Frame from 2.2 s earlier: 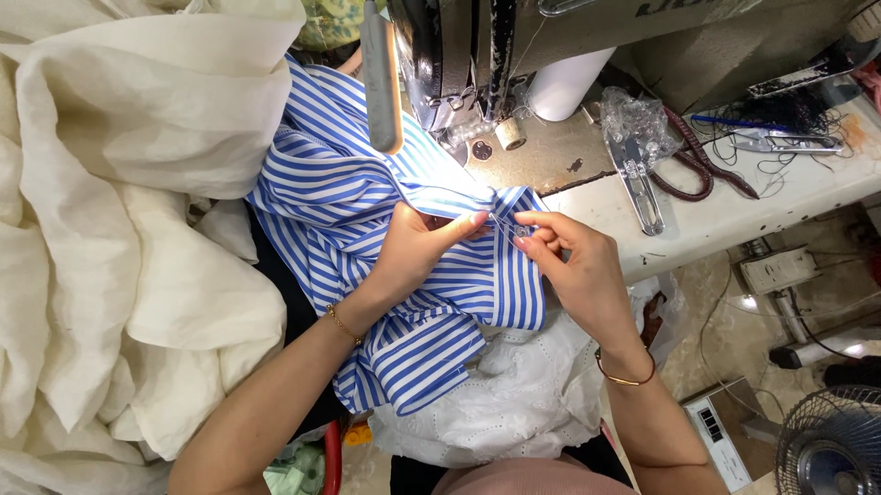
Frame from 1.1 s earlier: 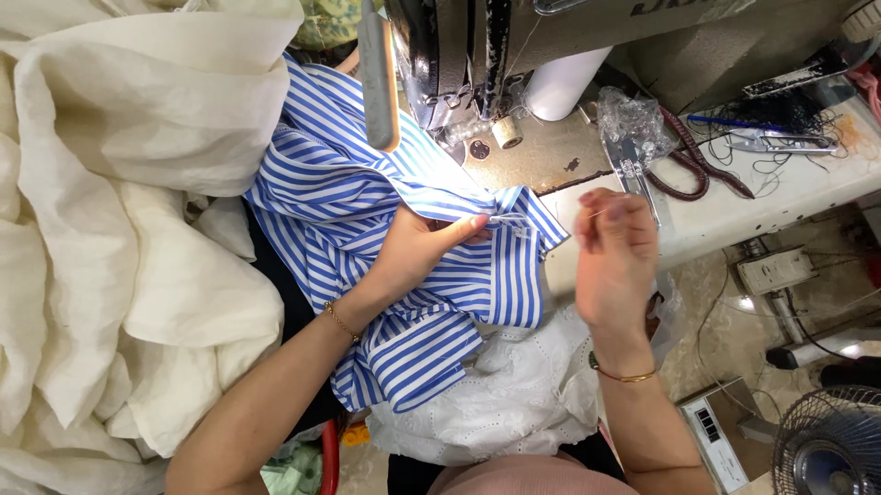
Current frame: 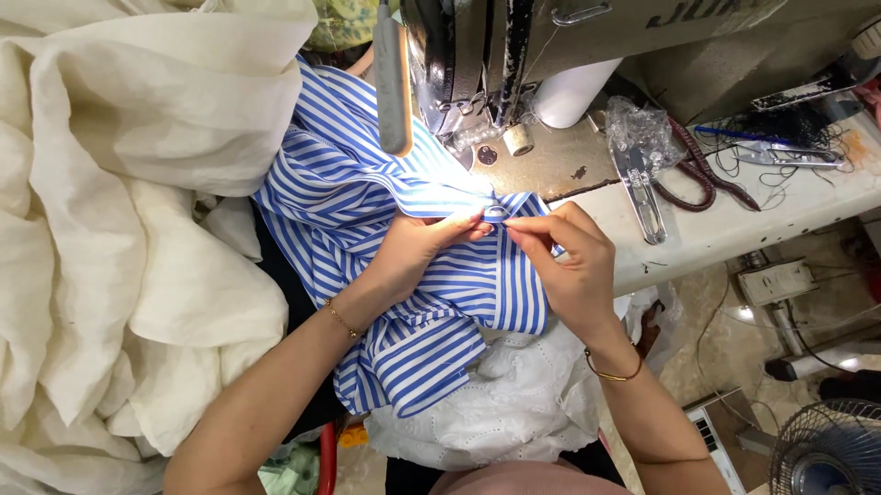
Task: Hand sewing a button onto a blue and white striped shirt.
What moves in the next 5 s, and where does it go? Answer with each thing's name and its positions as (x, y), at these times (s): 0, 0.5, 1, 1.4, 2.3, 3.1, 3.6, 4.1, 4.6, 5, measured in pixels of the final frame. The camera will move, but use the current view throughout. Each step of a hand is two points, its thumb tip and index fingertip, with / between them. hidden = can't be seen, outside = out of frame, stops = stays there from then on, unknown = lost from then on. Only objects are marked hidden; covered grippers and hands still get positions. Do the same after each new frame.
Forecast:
sewing needle with white thread: (502, 223) (501, 219) (500, 217) (498, 217) (487, 214) (487, 219) (512, 223) (513, 208) (638, 236) (554, 258)
left hand: (469, 218)/(481, 212) (471, 217)/(483, 211) (474, 219)/(484, 210) (474, 221)/(485, 215) (477, 226)/(481, 212) (484, 228)/(485, 219) (481, 219)/(488, 213) (484, 222)/(489, 214) (470, 211)/(476, 206) (463, 203)/(473, 208)
right hand: (517, 233)/(513, 220) (514, 230)/(511, 217) (513, 230)/(508, 214) (510, 228)/(507, 215) (492, 216)/(500, 207) (502, 222)/(500, 214) (524, 226)/(521, 221) (520, 210)/(523, 184) (699, 213)/(684, 224) (692, 364)/(663, 372)

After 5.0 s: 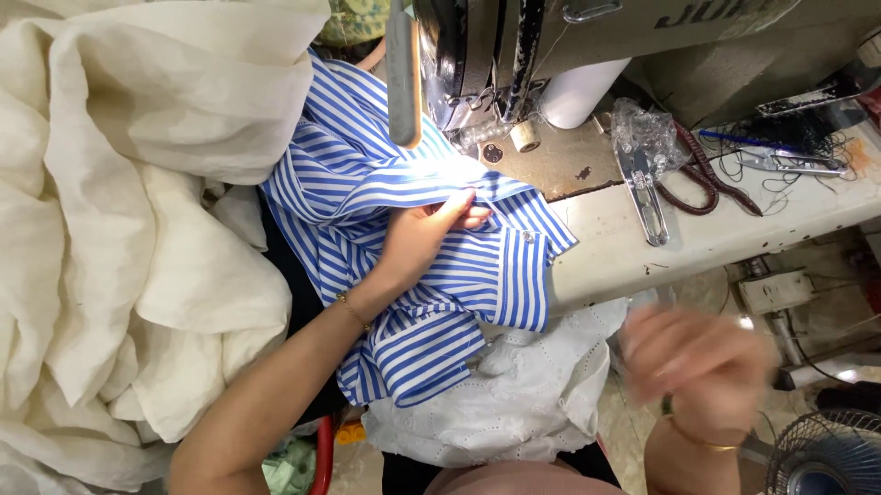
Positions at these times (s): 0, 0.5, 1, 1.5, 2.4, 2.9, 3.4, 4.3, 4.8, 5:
metal thread snips: (646, 197) (644, 187) (649, 209) (535, 220) (521, 219) (593, 190) (602, 192) stops
sewing needle with white thread: (557, 254) (462, 278) (462, 278) (462, 278) (494, 223) (503, 274) (506, 269) (512, 259) (543, 277) (531, 271)
left hand: (466, 197)/(476, 202) (479, 205)/(497, 214) (489, 218)/(497, 224) (494, 227)/(495, 218) (495, 231)/(492, 234) (500, 276)/(485, 274) (499, 261)/(480, 261) (509, 270)/(492, 266) (540, 302)/(539, 290) (526, 295)/(524, 291)
right hand: (694, 361)/(665, 369) (621, 197)/(645, 172) (653, 219)/(659, 213) (524, 238)/(538, 227) (513, 224)/(524, 225) (588, 217)/(588, 183) unknown

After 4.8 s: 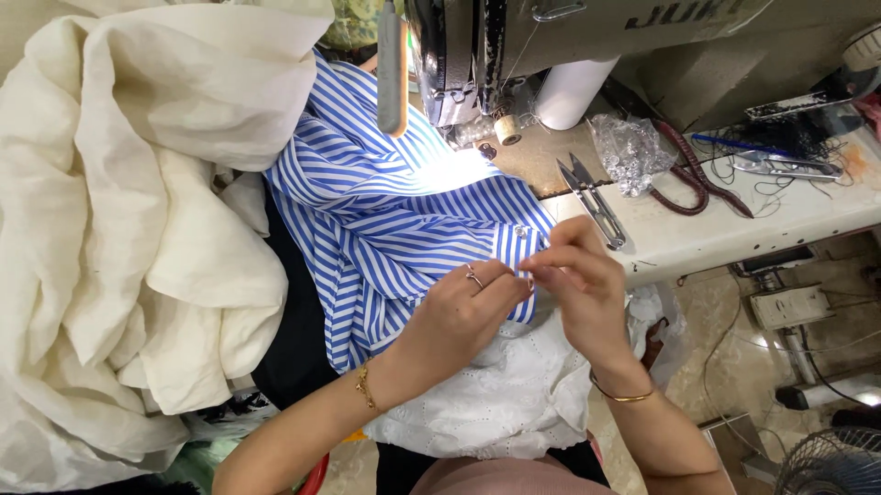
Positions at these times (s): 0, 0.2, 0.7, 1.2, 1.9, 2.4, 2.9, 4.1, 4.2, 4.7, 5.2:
sewing needle with white thread: (527, 276) (516, 270) (517, 272) (511, 281) (484, 300) (446, 218) (468, 224) hidden hidden hidden hidden
left hand: (523, 299)/(522, 288) (508, 291)/(507, 288) (499, 287)/(499, 281) (486, 280)/(488, 274) (476, 298)/(486, 292) (425, 223)/(443, 218) (456, 235)/(469, 233) (408, 196)/(407, 205) (408, 201)/(412, 210) (415, 216)/(411, 215) (415, 216)/(414, 213)
right hand: (527, 274)/(526, 266) (524, 275)/(526, 260) (524, 274)/(546, 276) (535, 290)/(555, 293) (467, 324)/(461, 254) (554, 289)/(542, 282) (585, 269)/(580, 270) (483, 205)/(491, 200) (482, 210)/(492, 197) (460, 206)/(466, 203) (449, 207)/(453, 197)

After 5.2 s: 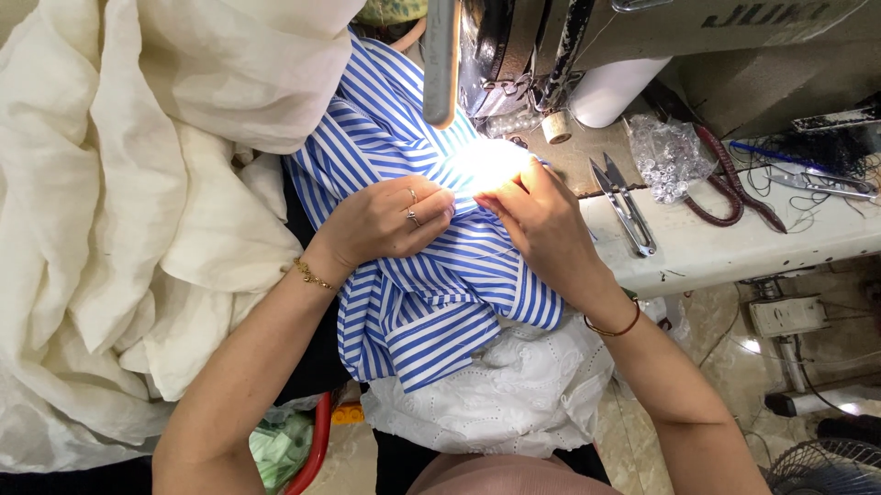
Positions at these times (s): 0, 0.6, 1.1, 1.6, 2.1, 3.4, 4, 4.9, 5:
clear plastic bag of buttons: (670, 157) (670, 157) (670, 157) (670, 157) (670, 157) (670, 157) (670, 157) (646, 156) (649, 149)
left hand: (445, 212)/(444, 209) (444, 212)/(447, 204) (454, 196)/(452, 209) (455, 184)/(448, 196) (460, 186)/(452, 199) (458, 186)/(450, 198) (457, 185)/(455, 193) (454, 187)/(450, 199) (454, 188)/(450, 199)
right hand: (482, 206)/(489, 195) (474, 212)/(470, 195) (495, 201)/(508, 195) (583, 186)/(590, 181) (693, 165)/(720, 162) (623, 181)/(602, 198) (707, 167)/(713, 166) (659, 165)/(667, 144) (650, 160)/(657, 142)

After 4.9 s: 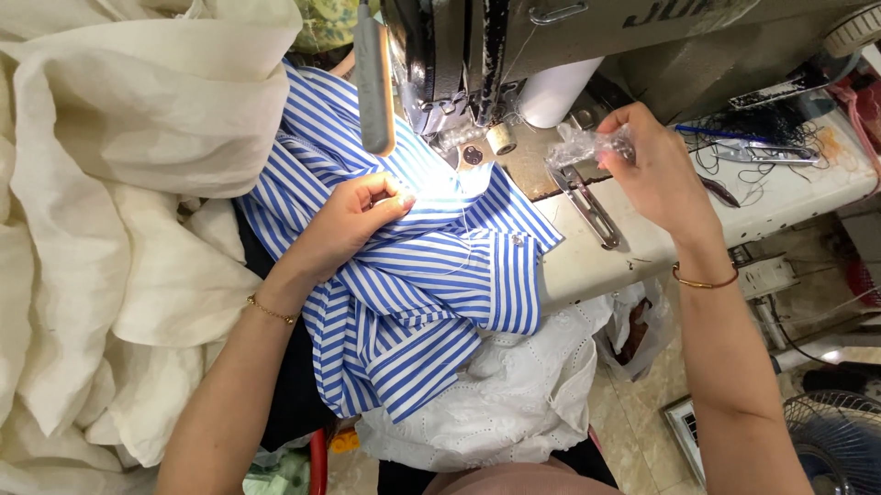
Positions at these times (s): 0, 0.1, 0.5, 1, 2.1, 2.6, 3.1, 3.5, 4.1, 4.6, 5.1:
clear plastic bag of buttons: (592, 147) (593, 141) (588, 149) (587, 137) (580, 140) (577, 136) (573, 144) (566, 146) stops
left hand: (409, 203)/(406, 215) (409, 204)/(407, 215) (409, 204)/(410, 212) (534, 263)/(530, 223) (528, 151)/(524, 152) (533, 154)/(529, 158) (528, 151)/(525, 151) (530, 167)/(524, 145) stops
right hand: (604, 155)/(609, 133) (595, 151)/(599, 133) (595, 144)/(598, 142) (592, 145)/(598, 131) (591, 141)/(589, 138) (582, 134)/(592, 140) (569, 158)/(572, 143) (565, 156)/(572, 132) (569, 145)/(562, 147) (565, 150)/(573, 139) (558, 162)/(566, 135)

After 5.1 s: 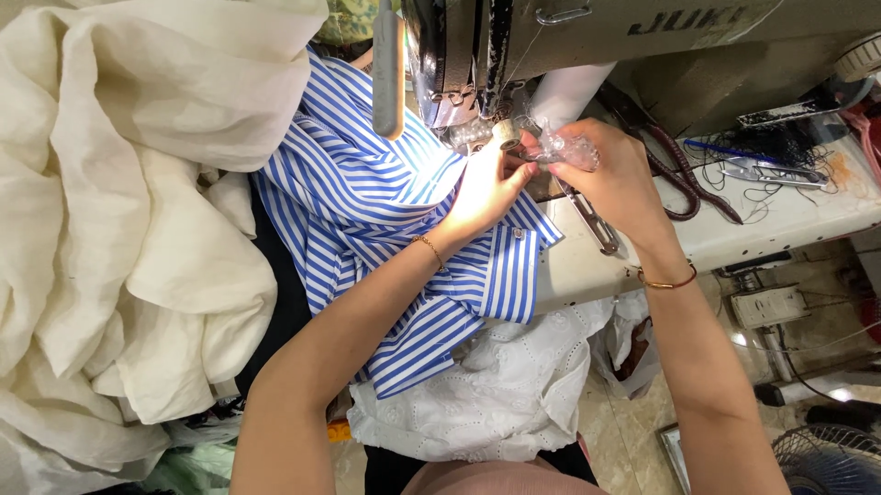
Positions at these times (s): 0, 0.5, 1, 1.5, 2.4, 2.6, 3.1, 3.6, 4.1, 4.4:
clear plastic bag of buttons: (566, 150) (571, 147) (588, 140) (602, 136) stops
sewing needle with white thread: hidden hidden hidden hidden (430, 235) (430, 235) (430, 235) (430, 235) (426, 229) (434, 194)
small silver button: hidden hidden (526, 157) (526, 157) (502, 173) (456, 198) (432, 193) (418, 195) (426, 197) hidden
left hand: (533, 166)/(524, 152) (533, 168)/(526, 167) (543, 210)/(534, 175) (402, 243)/(395, 203) (397, 181)/(390, 184) (403, 185)/(400, 187) (406, 190)/(409, 192) (405, 190)/(412, 193) (413, 201)/(415, 190) (417, 206)/(420, 197)
right hand: (557, 163)/(566, 137) (570, 153)/(578, 145) (579, 150)/(581, 140) (633, 154)/(686, 109) (506, 178)/(512, 171) (470, 201)/(468, 193) (436, 206)/(435, 188) (430, 203)/(425, 189) (433, 200)/(441, 194) (468, 196)/(472, 194)

